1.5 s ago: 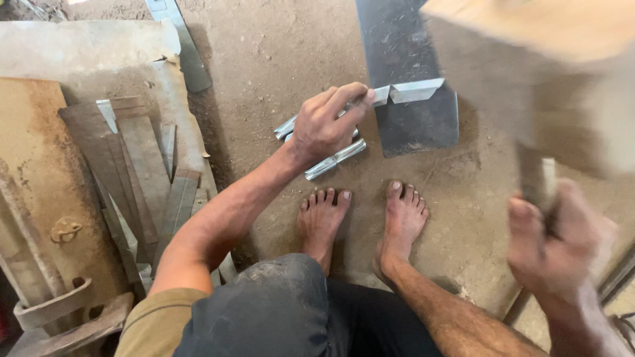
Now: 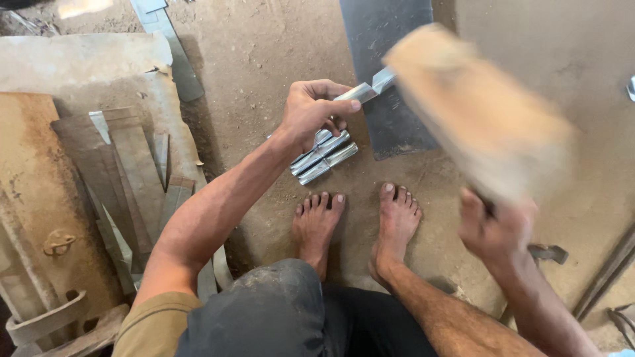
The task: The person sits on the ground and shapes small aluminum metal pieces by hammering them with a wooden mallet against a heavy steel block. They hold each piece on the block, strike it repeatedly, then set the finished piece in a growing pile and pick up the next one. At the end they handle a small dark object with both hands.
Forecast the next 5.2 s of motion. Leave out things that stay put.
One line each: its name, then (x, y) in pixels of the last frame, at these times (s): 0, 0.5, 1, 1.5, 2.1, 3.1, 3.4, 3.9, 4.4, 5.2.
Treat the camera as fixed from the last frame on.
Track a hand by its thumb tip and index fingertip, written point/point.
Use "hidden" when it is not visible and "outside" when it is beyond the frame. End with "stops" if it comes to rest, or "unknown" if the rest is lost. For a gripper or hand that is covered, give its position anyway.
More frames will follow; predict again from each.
wooden mallet: (481, 124) (507, 106) (452, 111) (477, 86) (411, 95) (487, 147) stops
nested stack of folded metal pieces: (371, 89) (367, 99) (370, 100) (372, 99) (362, 100) (394, 181) (392, 189) (414, 173) (500, 234) (398, 223)
left hand: (357, 105)/(357, 95) (346, 117)/(347, 106) (354, 113)/(354, 103) (353, 111)/(352, 103) (352, 110)/(359, 90) (366, 177)/(387, 163) (361, 179)/(385, 170) (379, 180)/(406, 140) (392, 232)/(396, 211) (402, 230)/(376, 236)
right hand: (471, 192)/(477, 192) (474, 179)/(482, 187) (458, 184)/(471, 191) (469, 177)/(475, 182) (453, 190)/(468, 195) (440, 217)/(433, 191) (419, 224)/(412, 209) (436, 207)/(430, 213) (465, 216)/(451, 217) (407, 233)/(403, 216)

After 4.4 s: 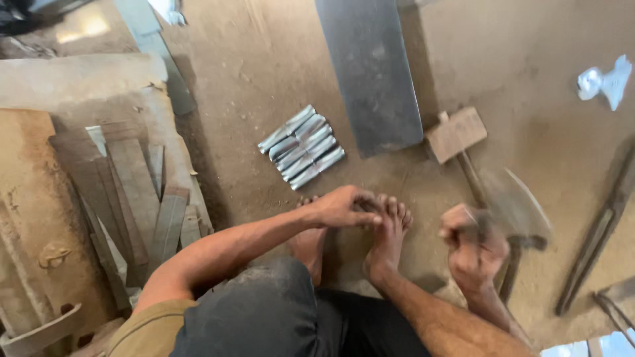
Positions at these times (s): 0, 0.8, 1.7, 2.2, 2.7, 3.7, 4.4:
nested stack of folded metal pieces: (481, 220) (387, 218) (412, 171) (379, 184) (398, 183) (430, 199) (484, 220)
left hand: (382, 228)/(385, 209) (391, 223)/(368, 232) (396, 227)/(404, 189) (384, 196)/(388, 175) (400, 197)/(408, 167) (423, 218)/(440, 193) (420, 112)/(424, 90)
right hand: (448, 207)/(436, 209) (396, 228)/(391, 212) (419, 202)/(413, 205) (424, 152)/(435, 122) (413, 203)/(416, 193) (428, 214)/(436, 218) (490, 230)/(494, 229)

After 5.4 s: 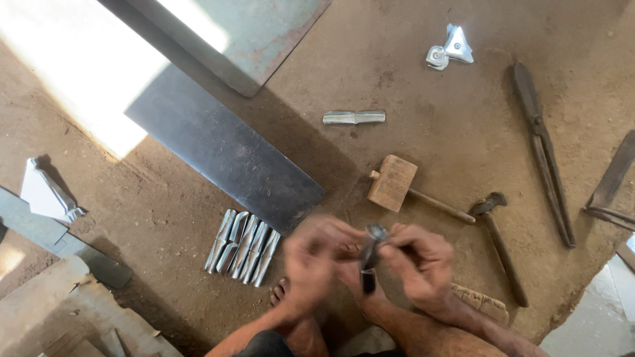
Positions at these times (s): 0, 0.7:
left hand: (348, 234)/(351, 217) (364, 243)/(366, 236)
right hand: (385, 247)/(386, 247) (364, 253)/(368, 251)

